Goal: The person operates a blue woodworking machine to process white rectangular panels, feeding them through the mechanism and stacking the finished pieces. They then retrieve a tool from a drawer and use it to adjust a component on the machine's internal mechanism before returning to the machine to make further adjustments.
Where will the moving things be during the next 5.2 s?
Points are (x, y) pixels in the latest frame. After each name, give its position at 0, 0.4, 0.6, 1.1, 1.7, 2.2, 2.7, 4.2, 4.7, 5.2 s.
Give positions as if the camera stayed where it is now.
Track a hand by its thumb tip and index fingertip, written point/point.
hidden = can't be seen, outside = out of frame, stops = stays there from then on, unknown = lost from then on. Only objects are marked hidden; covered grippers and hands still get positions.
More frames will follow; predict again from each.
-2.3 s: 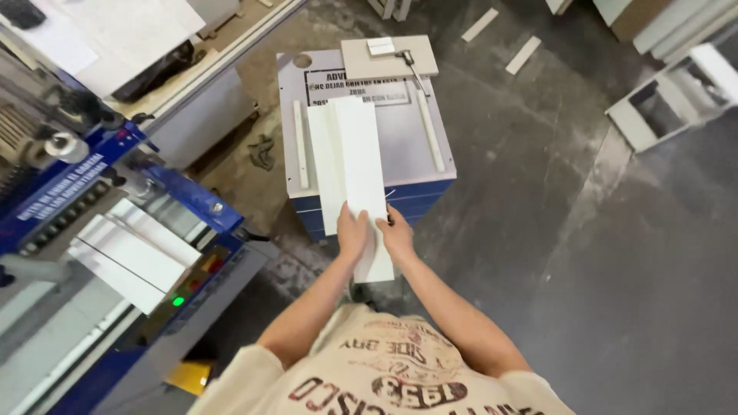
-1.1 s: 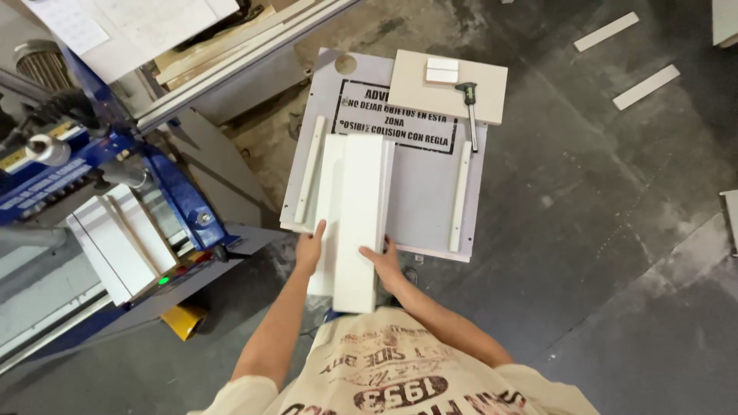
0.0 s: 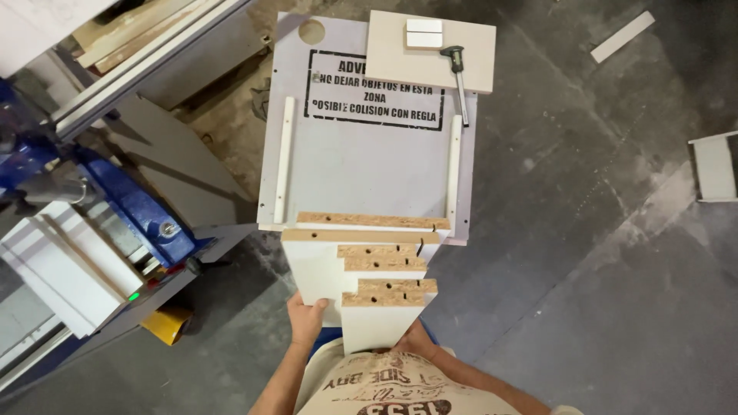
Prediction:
stack of long white panels: (363, 288) (362, 253) (355, 243) (343, 228) (337, 188) (340, 176) stops
stack of short white grooved panels: (67, 267) (67, 267) (67, 267) (67, 267) (67, 267) (67, 267) (67, 267) (100, 287) (143, 300) (326, 230)
left hand: (326, 298)/(321, 303) (328, 273)/(323, 271) (332, 244)/(325, 262) (317, 247)/(307, 260) (305, 241)/(307, 252) (288, 310)/(291, 306) outside (76, 323)/(70, 329) (130, 353)/(110, 339) (303, 277)/(281, 251)
right hand: (399, 320)/(400, 297) (373, 331)/(393, 279) (366, 300)/(388, 268) (356, 261)/(377, 251) (344, 219)/(363, 220) (390, 256)/(386, 271) (286, 343)/(293, 342) (121, 283)/(161, 274) (135, 340)/(186, 316) (316, 264)/(350, 261)

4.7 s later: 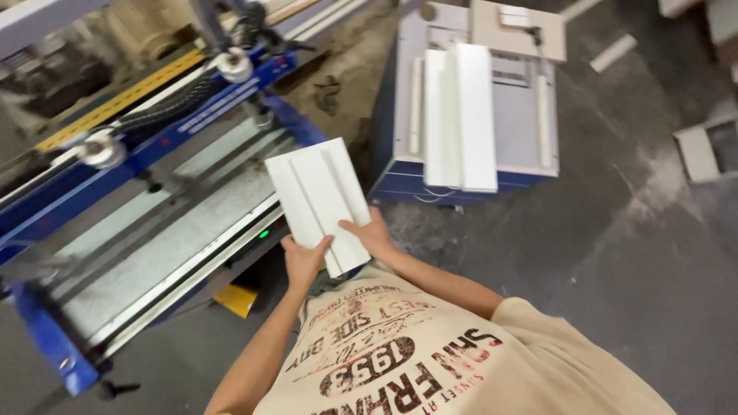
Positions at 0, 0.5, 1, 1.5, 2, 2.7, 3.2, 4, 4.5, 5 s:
stack of short white grooved panels: (322, 204) (463, 147) (467, 125) (472, 121) (472, 121) hidden hidden hidden hidden hidden
left hand: (332, 236)/(296, 236) (472, 165)/(437, 158) (485, 130)/(443, 130) (368, 256)/(367, 255) outside outside outside outside outside outside
right hand: (337, 223)/(360, 216) (476, 159)/(488, 167) (486, 128)/(494, 138) (428, 174)/(423, 174) outside outside outside outside outside outside

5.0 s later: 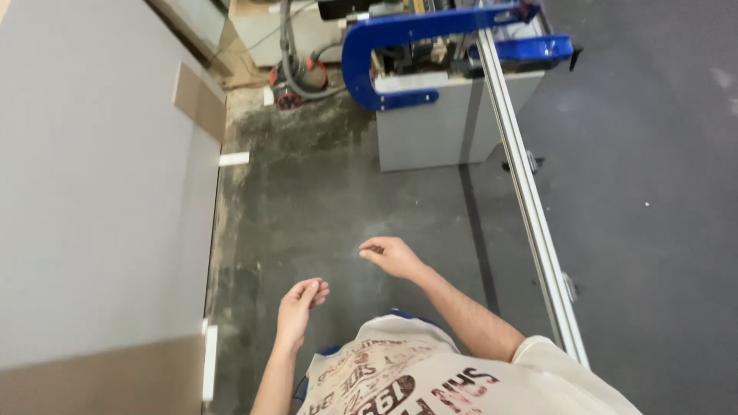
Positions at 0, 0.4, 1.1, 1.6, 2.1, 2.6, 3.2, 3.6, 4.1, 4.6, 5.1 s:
black crank handle: hidden outside outside outside outside (402, 2) outside outside outside outside outside
left hand: (316, 282)/(324, 282) (279, 166)/(286, 169) outside outside outside outside outside outside outside outside outside
right hand: (363, 253)/(362, 251) (332, 149)/(332, 147) (375, 14)/(379, 14) outside/(387, 8) (379, 2)/(387, 8) (380, 0)/(387, 4) stops

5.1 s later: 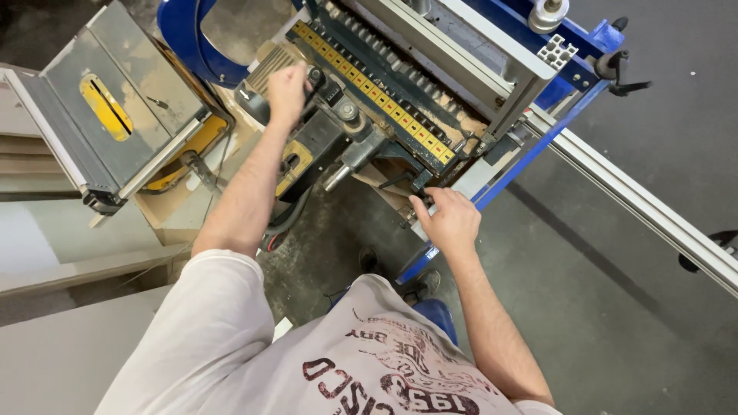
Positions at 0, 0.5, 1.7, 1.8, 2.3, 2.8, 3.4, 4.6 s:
black crank handle: (311, 81) (330, 85) (330, 80) (330, 77) (329, 71) stops
left hand: (302, 62)/(311, 87) (344, 60)/(348, 87) (349, 73)/(338, 64) (351, 74)/(340, 64) (350, 59)/(338, 62) (346, 62)/(338, 64) (345, 55)/(326, 55) (340, 52)/(324, 56)

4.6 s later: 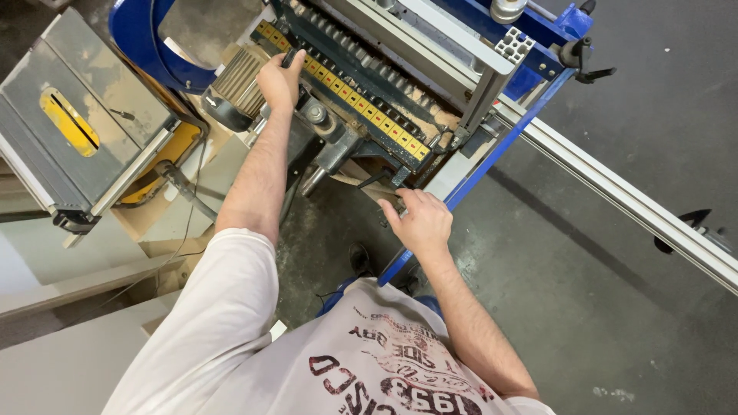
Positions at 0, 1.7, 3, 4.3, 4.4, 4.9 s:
black crank handle: (289, 67) (288, 49) stops
black locking lever: (370, 181) (382, 166) (379, 165) (381, 172) (380, 167) (377, 172)
left hand: (304, 50)/(289, 54) (388, 183)/(384, 184) (380, 183)/(375, 172) (386, 181)/(385, 172) (380, 183)/(377, 176) (375, 184)/(374, 180)
right hand: (382, 198)/(399, 193) (400, 183)/(402, 182) stops

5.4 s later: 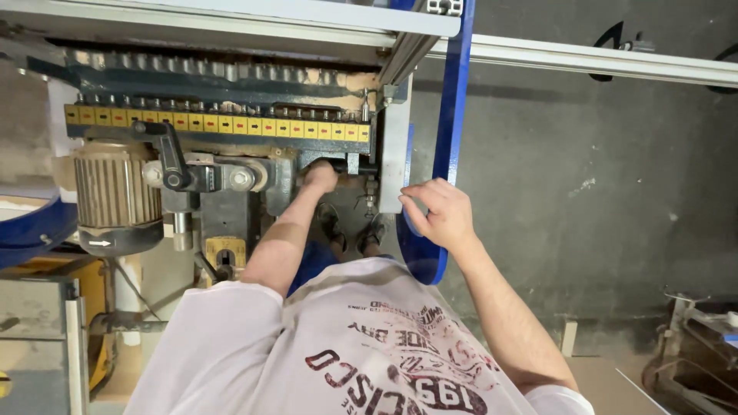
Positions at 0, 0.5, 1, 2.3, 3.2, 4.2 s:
black locking lever: (323, 168) (326, 174) (344, 171) hidden hidden hidden
metal drill bit with chuck: (366, 107) (366, 107) (366, 107) (309, 114) (161, 369) (437, 407)
metal drill bit with chuck: (6, 328) (6, 328) (6, 328) (6, 328) (34, 305) (418, 391)
left hand: (330, 193)/(325, 182) (338, 181)/(330, 182) (356, 188)/(342, 180) (292, 305)/(291, 294) (47, 290)/(36, 300) (434, 366)/(430, 362)
right hand: (401, 198)/(401, 194) (401, 197)/(401, 193) (366, 140)/(377, 142) (303, 109)/(306, 97) (199, 342)/(197, 335) (404, 376)/(435, 350)

